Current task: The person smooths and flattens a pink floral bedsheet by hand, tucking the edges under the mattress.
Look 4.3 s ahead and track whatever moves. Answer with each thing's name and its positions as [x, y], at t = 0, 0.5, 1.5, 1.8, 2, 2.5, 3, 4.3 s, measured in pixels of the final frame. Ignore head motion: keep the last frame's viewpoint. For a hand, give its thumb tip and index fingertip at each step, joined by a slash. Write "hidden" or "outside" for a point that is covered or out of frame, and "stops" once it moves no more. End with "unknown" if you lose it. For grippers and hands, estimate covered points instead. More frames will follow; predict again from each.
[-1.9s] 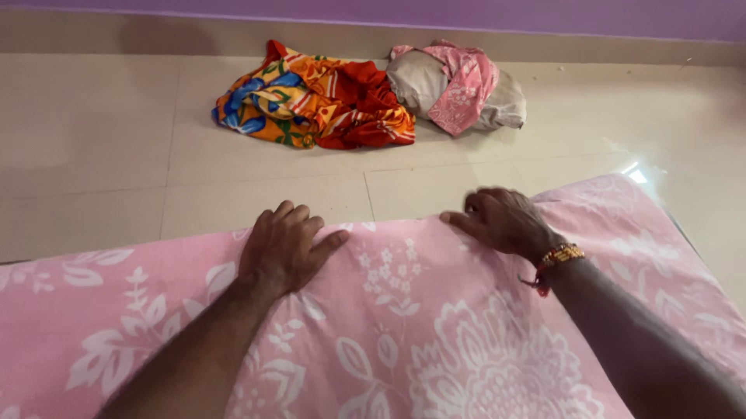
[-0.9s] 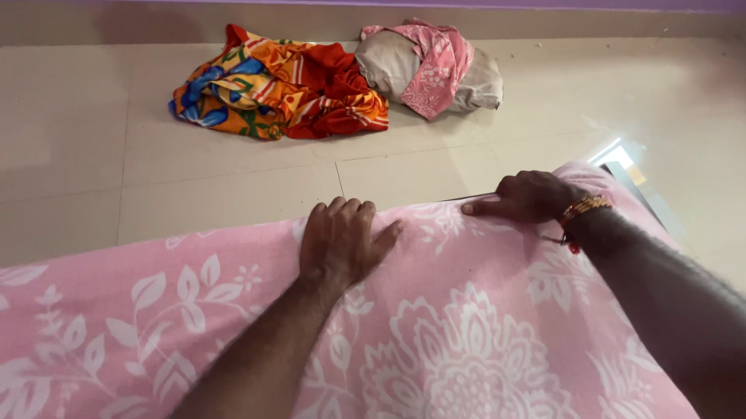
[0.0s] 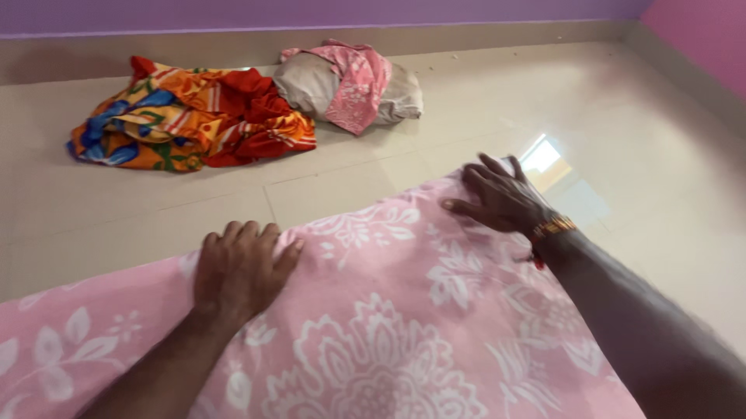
pink floral bedsheet: [361, 314] [364, 303] [384, 304] [381, 310] [386, 307] [400, 317] [409, 318] [432, 325]
left hand: [296, 244]/[270, 244] [300, 244]/[272, 246] [291, 241]/[263, 242] [290, 240]/[261, 242] [287, 237]/[259, 239] [291, 241]/[262, 230] [287, 217]/[270, 218] [358, 229]/[327, 215]
right hand: [452, 208]/[464, 182] [450, 210]/[477, 194] [481, 223]/[496, 181] [517, 198]/[552, 200] [511, 196]/[539, 184] [508, 300]/[541, 252] [544, 246]/[579, 247] [543, 259]/[571, 258]

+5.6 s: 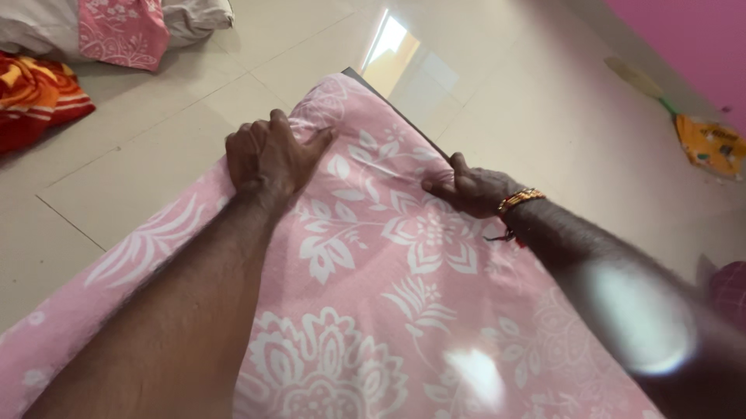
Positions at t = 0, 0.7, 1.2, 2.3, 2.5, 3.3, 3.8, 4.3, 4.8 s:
pink floral bedsheet: [373, 279] [381, 238] [417, 234] [430, 241] [439, 245] [450, 300] [453, 337] [456, 340] [457, 325]
left hand: [332, 140]/[280, 158] [322, 106]/[276, 102] [403, 137]/[397, 95] [399, 119]/[390, 67] [439, 158]/[455, 142] [489, 210]/[503, 186] [412, 214]/[441, 183] [419, 202]/[433, 182] [426, 224]/[430, 194]
right hand: [422, 187]/[452, 168] [485, 202]/[506, 191] [475, 186]/[492, 179] [485, 205]/[504, 170] [485, 216]/[509, 181] [571, 272]/[581, 292] [609, 331]/[603, 305] [601, 317]/[603, 304] [563, 319]/[566, 307]

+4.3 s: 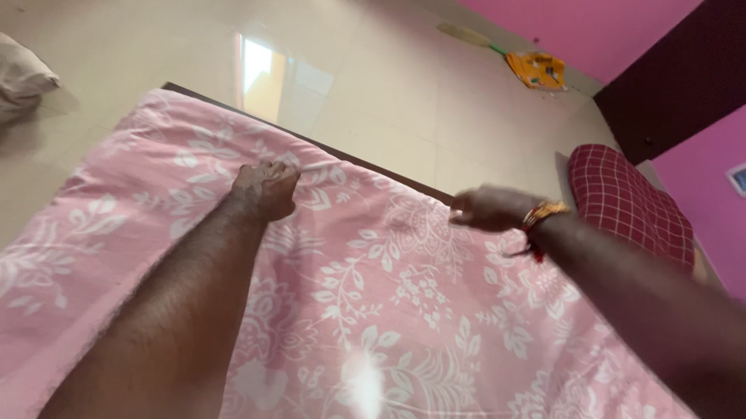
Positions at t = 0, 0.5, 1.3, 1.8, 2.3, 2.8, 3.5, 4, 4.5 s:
pink floral bedsheet: [361, 297] [361, 285] [380, 262] [367, 263] [370, 265] [388, 284] [437, 288] [483, 313] [530, 324]
left hand: [286, 196]/[293, 175] [300, 212]/[295, 186] [347, 197]/[359, 169] [365, 201]/[357, 179] [358, 202]/[383, 167] [374, 220]/[390, 194] [375, 221]/[372, 187] [446, 255]/[472, 234] [486, 289]/[510, 257]
right hand: [453, 224]/[457, 215] [437, 240]/[442, 231] [449, 246]/[459, 216] [439, 232]/[458, 221] [434, 231]/[446, 203] [452, 210]/[454, 194] [402, 344]/[407, 296] [482, 342]/[475, 293] [524, 287]/[513, 254]

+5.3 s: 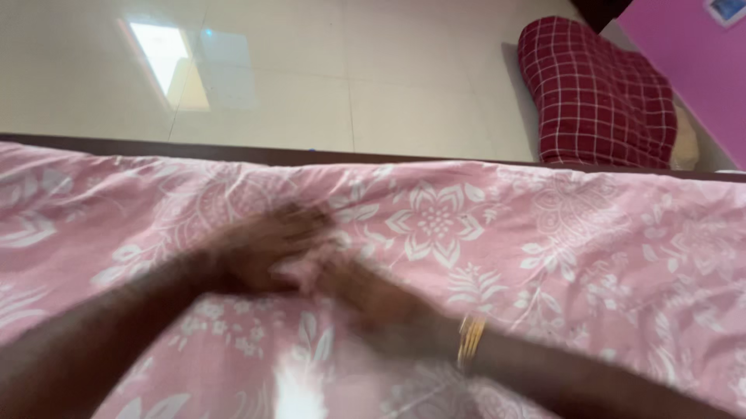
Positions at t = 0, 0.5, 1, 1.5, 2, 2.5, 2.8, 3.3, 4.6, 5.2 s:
pink floral bedsheet: [396, 274] [349, 288] [286, 279] [187, 274] [148, 267] [54, 311] [14, 297] [9, 279] outside [11, 304]
left hand: [311, 292]/[338, 229] [283, 235]/[288, 177] [193, 278]/[200, 218] [143, 273]/[157, 215] [2, 221]/outside [48, 238]/[43, 185] outside outside outside outside
right hand: [337, 319]/[309, 278] [334, 205]/[339, 156] [329, 183]/[343, 139] [209, 271]/[191, 209] [213, 272]/[196, 212] [5, 257]/outside outside [14, 266]/outside [37, 258]/[9, 192] [16, 218]/[17, 171]

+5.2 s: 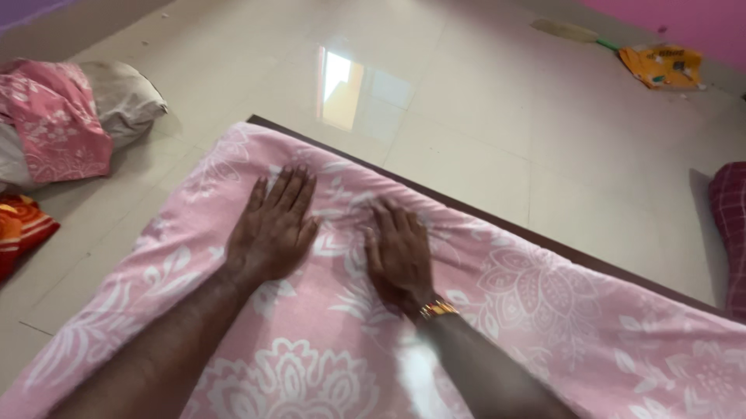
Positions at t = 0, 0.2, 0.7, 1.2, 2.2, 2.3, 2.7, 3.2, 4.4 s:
pink floral bedsheet: [332, 297] [331, 302] [331, 297] [330, 309] [341, 314] [336, 318] [331, 290] [365, 304] [545, 369]
left hand: [316, 220]/[309, 174] [321, 217]/[308, 174] [299, 217]/[290, 172] [296, 216]/[287, 171] [289, 231]/[288, 184] [312, 252]/[321, 205] [187, 199]/[148, 171] [336, 286]/[339, 235] [518, 353]/[522, 302]
right hand: [365, 237]/[372, 201] [355, 239]/[367, 195] [361, 243]/[371, 200] [352, 276]/[367, 225] [358, 274]/[373, 224] [354, 275]/[369, 226] [351, 272]/[371, 222] [437, 336]/[444, 286] outside/[477, 379]

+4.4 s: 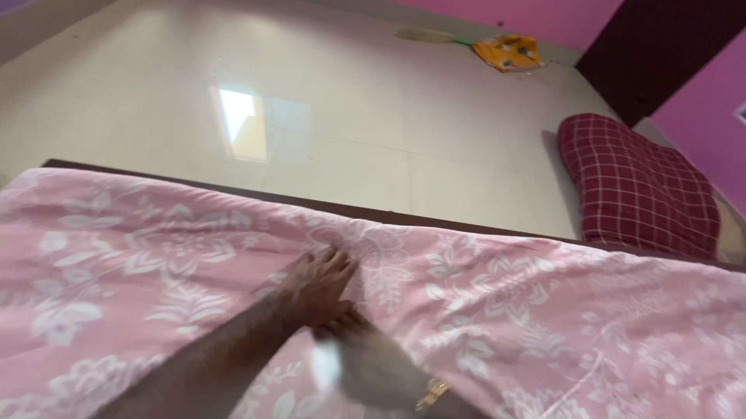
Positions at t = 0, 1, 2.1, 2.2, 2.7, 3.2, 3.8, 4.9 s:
pink floral bedsheet: [373, 308] [454, 337] [542, 361] [533, 351] [585, 361] [581, 363] [552, 358] [602, 369]
left hand: [351, 303]/[352, 262] [403, 275]/[395, 244] [441, 307]/[440, 257] [439, 308]/[440, 257] [438, 302]/[440, 274] [432, 304]/[436, 272] [425, 296]/[428, 266] [423, 296]/[425, 271]
right hand: [343, 367]/[321, 333] [505, 284]/[511, 260] [493, 344]/[484, 291] [529, 312]/[530, 271] [535, 392]/[528, 336] [583, 336]/[576, 316] [530, 296]/[545, 264] [622, 307]/[643, 285]

